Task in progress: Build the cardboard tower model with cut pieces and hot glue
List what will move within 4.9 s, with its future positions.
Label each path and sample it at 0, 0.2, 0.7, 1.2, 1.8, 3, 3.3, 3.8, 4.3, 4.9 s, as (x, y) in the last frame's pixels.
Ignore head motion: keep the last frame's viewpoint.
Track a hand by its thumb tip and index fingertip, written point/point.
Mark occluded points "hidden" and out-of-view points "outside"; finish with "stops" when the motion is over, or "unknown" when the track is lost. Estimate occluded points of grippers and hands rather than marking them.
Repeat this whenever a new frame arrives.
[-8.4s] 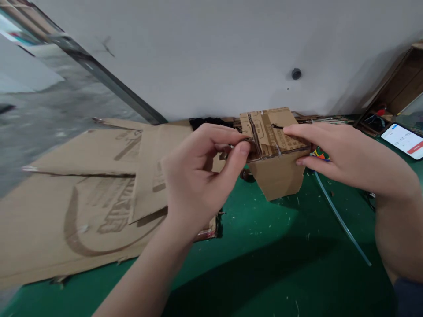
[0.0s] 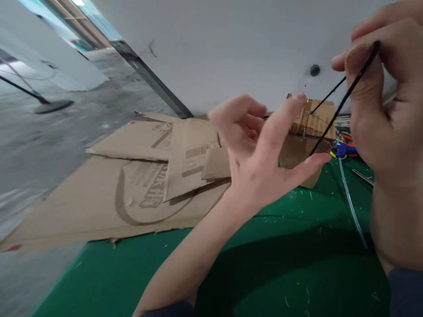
black string: hidden (340, 115) (327, 131) (333, 144) (347, 152) (330, 158) (326, 156) (322, 158) (317, 156) (311, 158)
cardboard pulley wheel on a stick axle: (260, 167) (260, 167) (260, 167) (267, 158) hidden (328, 103) (317, 105) (308, 106) (306, 107) (306, 109)
left hand: (328, 153)/(304, 98) (325, 166)/(315, 178) (266, 147)/(260, 148) unknown

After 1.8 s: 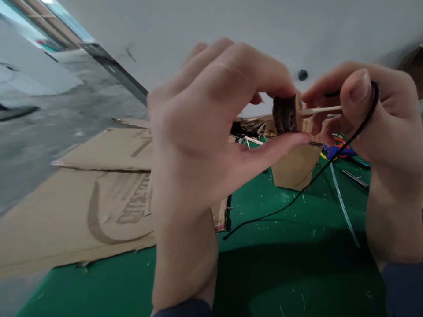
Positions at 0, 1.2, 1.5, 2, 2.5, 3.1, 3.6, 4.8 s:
tapered cardboard tower: (296, 160) (295, 150) (294, 152) stops
black string: (334, 157) (319, 162) (315, 160) (312, 162) (306, 161) (301, 163) (297, 169) (293, 172)
cardboard pulley wheel on a stick axle: hidden (309, 112) (298, 114) (290, 115) (289, 115) (289, 118) (290, 112) (293, 109)
left hand: (315, 152)/(299, 60) (279, 121)/(279, 101) (282, 119)/(282, 101) (291, 128)/(299, 86) (292, 125)/(304, 99) (292, 125)/(298, 85) (293, 117)/(305, 93) (288, 118)/(300, 91)
right hand: (338, 78)/(303, 115) (321, 97)/(323, 103) (308, 103)/(313, 109) (304, 109)/(305, 109) (327, 82)/(322, 101) (323, 96)/(291, 96) (302, 130)/(295, 135) (322, 112)/(321, 113)

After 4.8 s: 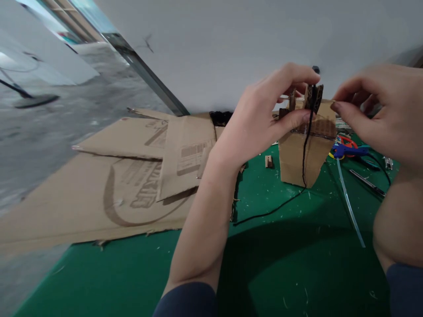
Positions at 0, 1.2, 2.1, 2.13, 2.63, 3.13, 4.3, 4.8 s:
cardboard pulley wheel on a stick axle: (313, 98) (314, 99) (314, 101) (314, 101) (314, 101) (314, 106) stops
small cardboard support piece: (269, 161) (269, 161) (269, 161) (269, 161) (269, 161) (269, 161) (269, 161) (259, 140)
left hand: (303, 111)/(317, 83) (309, 129)/(307, 141) (301, 134)/(306, 146) (301, 134)/(306, 146) (272, 98)/(282, 105) (282, 122)/(284, 115) unknown
right hand: (336, 106)/(335, 107) (337, 108)/(341, 111) (340, 109)/(341, 111) (340, 109)/(341, 111) (340, 108)/(339, 113) (341, 121)/(334, 126) (376, 123)/(356, 109) (346, 154)/(344, 143)

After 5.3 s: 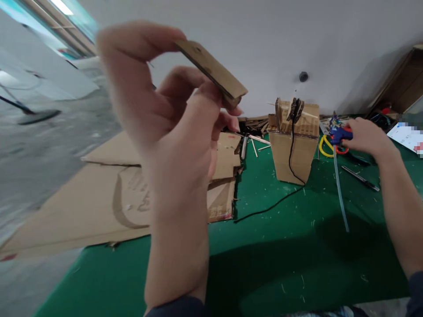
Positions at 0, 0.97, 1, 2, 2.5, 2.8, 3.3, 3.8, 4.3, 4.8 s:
blue hot glue gun: (340, 133) (317, 163) (317, 163) (316, 160) (315, 163) (314, 166) (316, 160) (313, 163) stops
left hand: (228, 93)/(189, 49) (242, 98)/(241, 89) (243, 99)/(243, 89) (251, 100)/(252, 98) (251, 98)/(248, 95) (251, 97)/(247, 95) (252, 100)/(250, 96) (254, 97)/(250, 97) (253, 100)/(251, 97) (252, 96)/(248, 95)
right hand: (342, 141)/(346, 133) (309, 153)/(305, 150) (307, 154)/(305, 150) (311, 148)/(313, 152) (313, 149)/(313, 156) (312, 152)/(311, 156) (313, 149)/(316, 155) (313, 150)/(313, 155) (314, 149)/(315, 157) (314, 150)/(315, 159)

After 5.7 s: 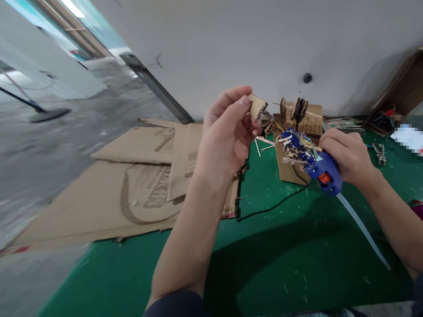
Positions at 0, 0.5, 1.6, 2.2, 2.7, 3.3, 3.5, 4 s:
small cardboard support piece: (257, 107) (263, 110) (261, 108) (264, 108) (268, 109) (264, 107) (260, 105) (261, 106)
left hand: (248, 97)/(249, 92) (254, 95)/(252, 95) (254, 91)/(256, 94) (257, 92)/(258, 96) (262, 92)/(259, 97) (257, 92)/(258, 95) (253, 88)/(255, 93) (252, 90)/(257, 95)

